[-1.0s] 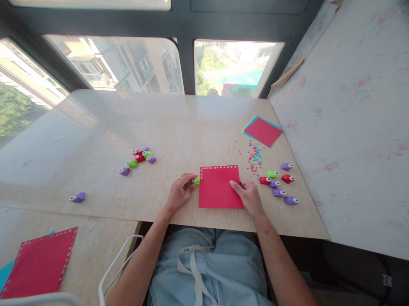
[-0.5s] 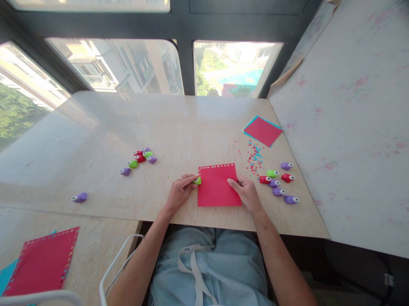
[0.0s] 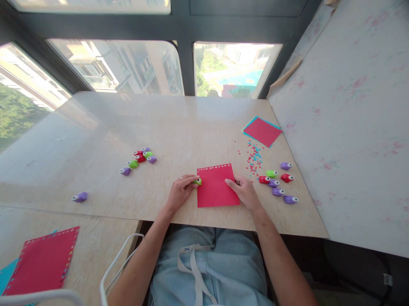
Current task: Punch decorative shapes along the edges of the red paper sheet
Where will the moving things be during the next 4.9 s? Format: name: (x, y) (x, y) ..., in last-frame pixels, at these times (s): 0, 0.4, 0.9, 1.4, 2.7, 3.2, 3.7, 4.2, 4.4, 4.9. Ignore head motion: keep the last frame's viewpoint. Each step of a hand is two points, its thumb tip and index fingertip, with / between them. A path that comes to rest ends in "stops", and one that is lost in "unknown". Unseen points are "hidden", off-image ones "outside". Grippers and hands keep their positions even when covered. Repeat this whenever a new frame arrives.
left hand: (197, 183)/(200, 179) (198, 184)/(198, 177) (198, 184)/(198, 179) (199, 185)/(198, 179) (198, 184)/(198, 179) (198, 183)/(200, 178) (195, 179)/(194, 175) (202, 176)/(194, 187) stops

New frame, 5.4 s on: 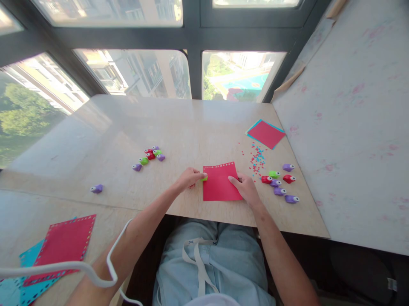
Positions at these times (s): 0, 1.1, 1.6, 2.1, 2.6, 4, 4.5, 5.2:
red paper sheet with punched edges: (221, 182) (221, 182) (220, 182) (220, 183) (221, 183) (220, 184) (264, 177) (231, 195)
green craft punch: (204, 178) (205, 180) (204, 179) (202, 177) (203, 176) (191, 172) (192, 172) (204, 171)
left hand: (208, 176)/(195, 179) (208, 176)/(200, 180) (208, 176)/(200, 180) (205, 174)/(197, 181) (203, 179)/(200, 172) (194, 175)/(190, 174) (194, 175)/(190, 174) (205, 174)/(204, 171)
right hand: (229, 177)/(227, 178) (230, 178)/(230, 182) (230, 178)/(229, 180) (230, 178)/(229, 181) (231, 178)/(230, 182) (231, 178)/(229, 181) (276, 174)/(277, 181) (244, 193)/(244, 200)

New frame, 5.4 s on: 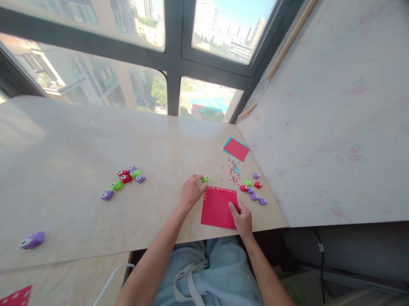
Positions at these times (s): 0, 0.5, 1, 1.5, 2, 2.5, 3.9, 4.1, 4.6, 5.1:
red paper sheet with punched edges: (220, 207) (217, 206) (216, 201) (218, 197) (217, 195) (220, 198) (218, 198) (218, 198) (213, 195) (210, 185)
green craft punch: (205, 179) (224, 178) (233, 179) stops
purple craft punch: (141, 179) (141, 179) (141, 179) (141, 179) (141, 179) (141, 179) (151, 179) (155, 181) (172, 183) (186, 178)
left hand: (204, 183)/(204, 179) (222, 181)/(223, 179) (230, 170)/(225, 177) (221, 161)/(220, 168) (193, 179)/(194, 181) (191, 199)/(190, 200) (153, 185)/(149, 175) (156, 184)/(152, 177) (174, 187)/(173, 182) (185, 182)/(186, 177)
right hand: (230, 203)/(230, 209) (229, 200)/(232, 209) (228, 194)/(232, 203) (229, 191)/(230, 199) (228, 190)/(228, 196) (230, 191)/(231, 198) (227, 193)/(227, 196) (227, 193)/(227, 195) (222, 187)/(224, 193) (218, 179)/(216, 182)

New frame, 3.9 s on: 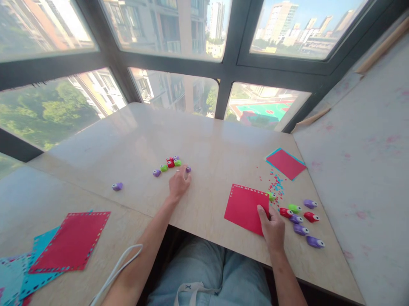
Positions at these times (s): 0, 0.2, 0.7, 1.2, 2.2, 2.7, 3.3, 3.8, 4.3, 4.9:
red paper sheet with punched edges: (247, 208) (246, 209) (241, 203) (240, 191) (241, 190) (240, 189) stops
purple craft punch: (188, 169) (190, 172) (203, 178) (217, 177) (219, 180) (220, 180) (220, 182) stops
left hand: (188, 175)/(187, 166) (191, 175)/(189, 167) (204, 181)/(204, 177) (215, 180)/(217, 177) (217, 182)/(219, 178) (218, 182)/(220, 179) (218, 184)/(221, 180) (220, 184)/(221, 180) (221, 184)/(221, 180) (216, 177)/(215, 178)
right hand: (259, 206)/(259, 211) (259, 207)/(258, 210) (254, 199)/(255, 206) (251, 188)/(249, 190) (253, 187)/(251, 193) (252, 187)/(250, 191) (252, 186)/(249, 189) (248, 186)/(247, 193) stops

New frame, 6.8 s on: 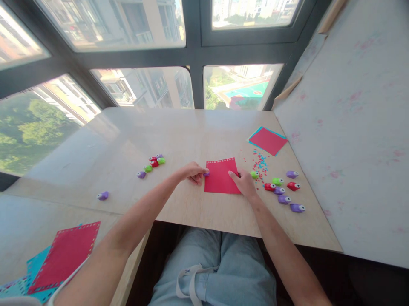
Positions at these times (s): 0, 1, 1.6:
purple craft punch: (206, 173) (206, 172) (196, 166)
left hand: (211, 172)/(203, 178) (208, 177)/(207, 172) (197, 167)/(195, 167)

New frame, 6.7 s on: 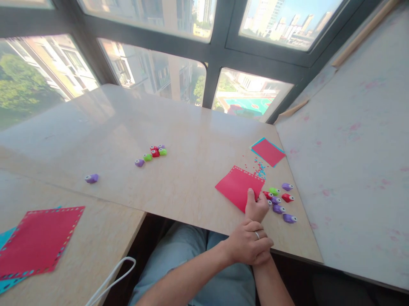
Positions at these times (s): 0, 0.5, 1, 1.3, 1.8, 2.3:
red paper sheet with punched edges: (239, 188) (234, 190) (232, 193) (231, 192) (228, 192) (227, 192)
left hand: (270, 252)/(268, 246) (260, 249)/(266, 248) (175, 177)/(178, 175) (163, 166)/(162, 160) (163, 160)/(152, 152) (163, 158)/(151, 151)
right hand: (251, 188)/(252, 198) (246, 189)/(245, 192) (243, 190)/(242, 194) (242, 190)/(241, 195) (240, 190)/(238, 194) (240, 190)/(241, 198)

